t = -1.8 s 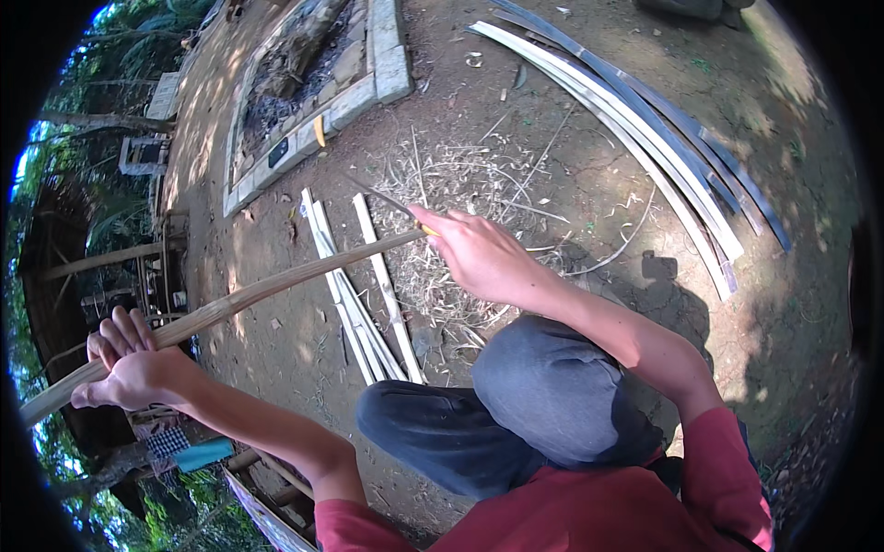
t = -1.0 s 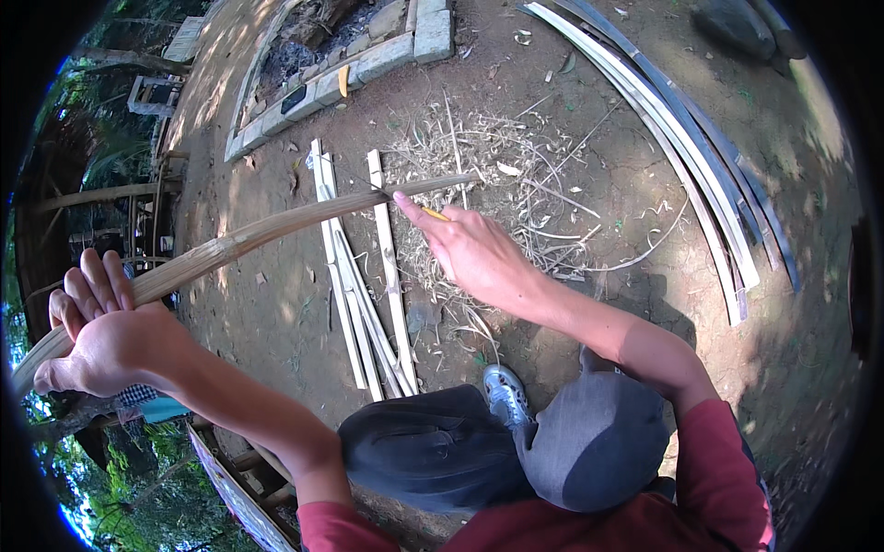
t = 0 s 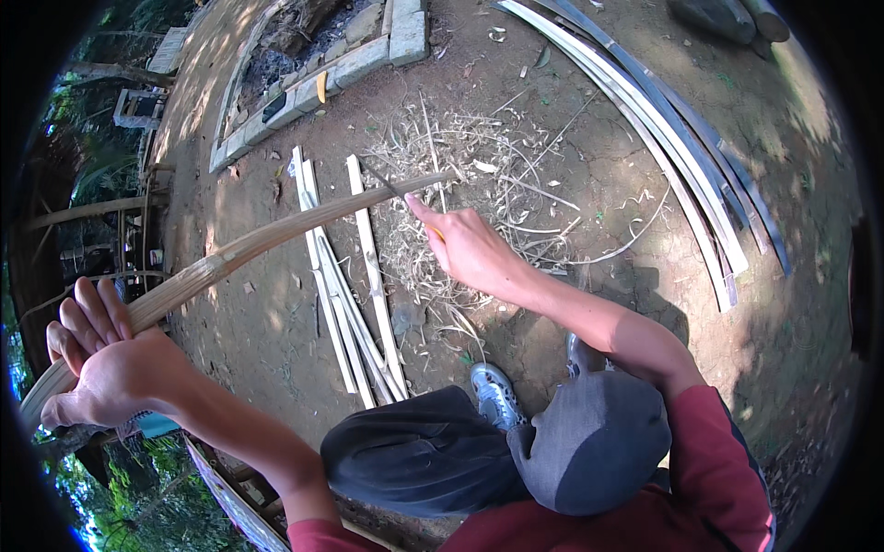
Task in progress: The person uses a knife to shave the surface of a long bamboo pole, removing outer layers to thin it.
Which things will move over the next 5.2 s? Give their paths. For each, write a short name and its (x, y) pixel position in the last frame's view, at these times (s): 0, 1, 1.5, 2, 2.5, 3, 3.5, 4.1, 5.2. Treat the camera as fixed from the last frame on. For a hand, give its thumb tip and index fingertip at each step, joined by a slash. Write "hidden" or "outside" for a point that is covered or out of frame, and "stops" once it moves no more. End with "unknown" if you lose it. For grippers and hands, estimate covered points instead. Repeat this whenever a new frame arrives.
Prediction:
long bamboo strip: (235, 254) (258, 304) (254, 303) (258, 303) (239, 302) (220, 339) (225, 338) (231, 338) (244, 323)
yellow-handled knife: (407, 201) (403, 208) (377, 224) (382, 214) (404, 197) (357, 224) (386, 245) (376, 255) (401, 239)
left hand: (58, 424)/(70, 313) (102, 490)/(125, 419) (102, 491)/(119, 417) (104, 494)/(115, 435) (94, 480)/(111, 406) (101, 464)/(116, 399) (103, 464)/(116, 399) (103, 466)/(109, 395) (90, 459)/(100, 394)
right hand: (434, 231)/(410, 198) (432, 238)/(405, 211) (418, 256)/(381, 222) (415, 254)/(382, 217) (435, 225)/(408, 201) (407, 256)/(373, 209) (405, 281)/(381, 246) (416, 285)/(389, 249) (421, 278)/(397, 244)

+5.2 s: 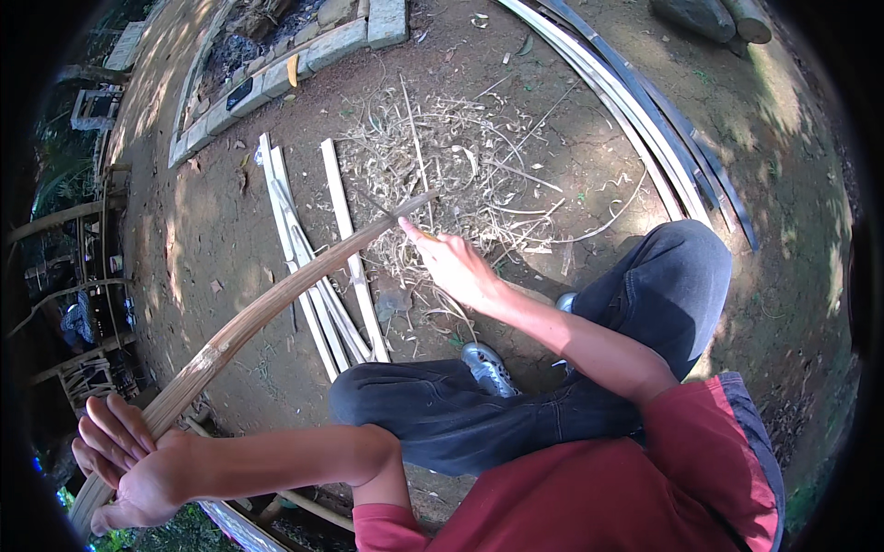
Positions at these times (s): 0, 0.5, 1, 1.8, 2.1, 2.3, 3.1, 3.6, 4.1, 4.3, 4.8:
long bamboo strip: (249, 322) (243, 322) (243, 324) (243, 327) (240, 327) (238, 330) (249, 321) (236, 338) (211, 358) stops
yellow-handled knife: (402, 221) (387, 229) (359, 246) (363, 238) (441, 214) (427, 198) (410, 217) (424, 217) (382, 232) (398, 229) (378, 235)
left hand: (99, 514)/(96, 434) (104, 519)/(88, 419) (104, 521)/(88, 425) (111, 530)/(92, 431) (111, 532)/(88, 422) (111, 515)/(96, 433) (96, 497)/(112, 447) (103, 503)/(102, 431) (104, 489)/(123, 445) (103, 491)/(124, 448) (103, 501)/(121, 454)
right hand: (422, 260)/(398, 226) (416, 260)/(393, 227) (406, 271)/(379, 235) (408, 264)/(386, 229) (457, 241)/(448, 215) (437, 229)/(433, 194) (427, 250)/(409, 218) (444, 239)/(432, 211) (411, 258)/(389, 227) (419, 256)/(400, 224) (409, 266)/(385, 230)

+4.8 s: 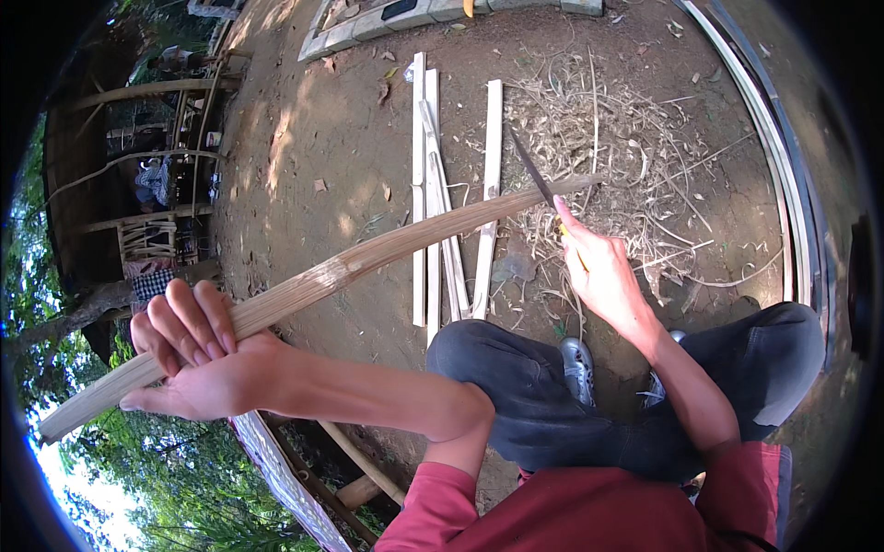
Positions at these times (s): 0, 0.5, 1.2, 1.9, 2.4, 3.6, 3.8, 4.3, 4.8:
long bamboo strip: (336, 272) (391, 247) (391, 239) (385, 243) (380, 247) (320, 305) (319, 298) (304, 305) (280, 320)
yellow-handled knife: (551, 200) (584, 199) (539, 203) (552, 200) (588, 193) (588, 195) (579, 197) (572, 196) (574, 205)
left hand: (116, 414)/(163, 364) (113, 417)/(159, 370) (115, 422)/(148, 361) (113, 419)/(157, 368) (102, 427)/(155, 369) (135, 393)/(184, 361) (142, 391)/(189, 355) (142, 395)/(195, 352) (144, 396)/(199, 350)
right hand: (570, 244)/(561, 198) (590, 233)/(582, 193) (566, 247)/(559, 205) (564, 243)/(562, 200) (597, 226)/(592, 189) (591, 231)/(588, 195) (587, 230)/(583, 193) (584, 227)/(579, 191) (585, 233)/(583, 197)

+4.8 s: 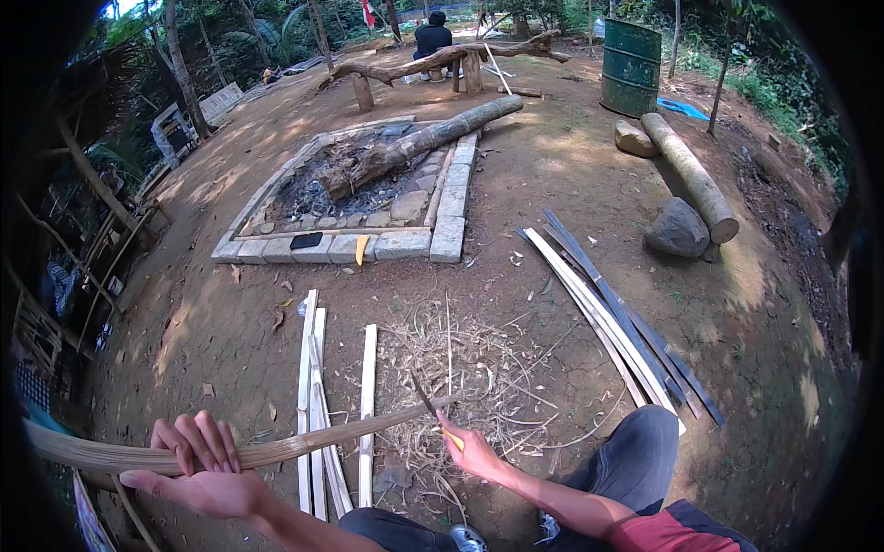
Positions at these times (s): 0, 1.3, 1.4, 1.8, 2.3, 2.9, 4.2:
long bamboo strip: (262, 455) (301, 449) (307, 447) (301, 447) (292, 455) (304, 448) (302, 454)
left hand: (119, 472)/(184, 461) (104, 487)/(166, 469) (107, 486)/(168, 470) (106, 489)/(168, 468) (108, 498)/(166, 483) (101, 494)/(161, 483) (110, 499)/(172, 484)

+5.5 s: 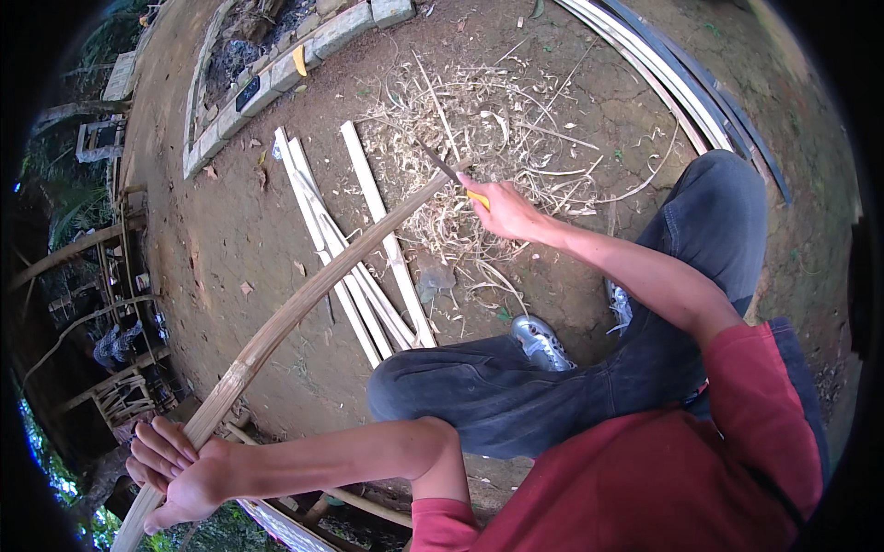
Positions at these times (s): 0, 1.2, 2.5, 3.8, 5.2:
yellow-handled knife: (460, 184) (463, 179) (465, 176) (458, 183) (413, 203)
left hand: (140, 538)/(158, 478) (146, 545)/(162, 485) (147, 549)/(163, 491) outside/(165, 491) (154, 540)/(167, 484)
right hand: (476, 204)/(457, 176) (479, 206)/(462, 177) (487, 208)/(462, 178) (493, 203)/(474, 177) (449, 235)/(422, 202)

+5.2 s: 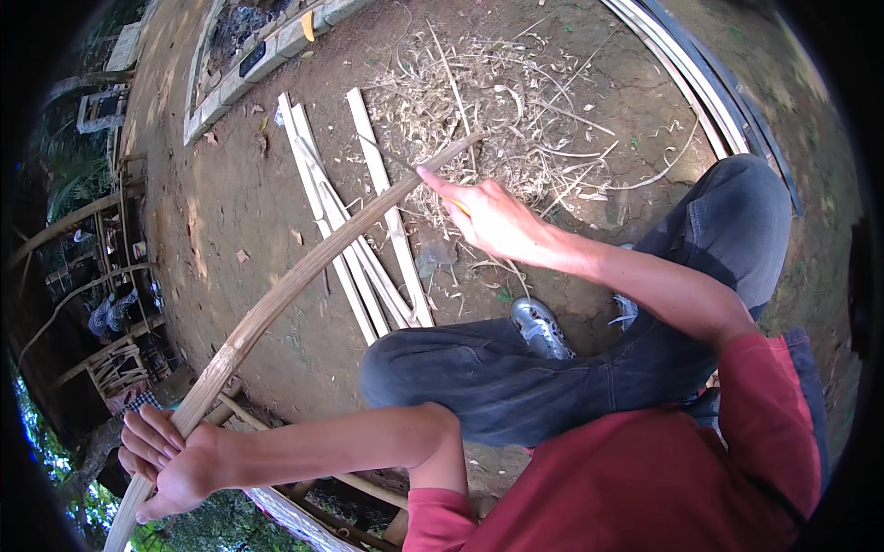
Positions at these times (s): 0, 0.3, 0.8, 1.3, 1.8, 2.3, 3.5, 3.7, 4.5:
long bamboo strip: (265, 312) (268, 312) (265, 319) (243, 338) (247, 345) (254, 347) (258, 337) (252, 351) (258, 339)
yellow-handled knife: (420, 172) (400, 203) (438, 182) (411, 185) (333, 281) (325, 306) (322, 284) (347, 252) (390, 208)
left hand: (137, 525)/(149, 465) (144, 518)/(156, 460) (141, 528)/(155, 471) (144, 528)/(159, 477) (146, 545)/(159, 491) outside/(164, 513) outside/(161, 517) outside/(164, 527) outside/(162, 523)
right hand: (456, 208)/(429, 172) (446, 245)/(408, 202) (464, 225)/(439, 183) (453, 218)/(417, 182) (419, 317)/(347, 279) (427, 340)/(350, 283) (432, 318)/(357, 256) (437, 304)/(373, 240) (461, 269)/(412, 205)

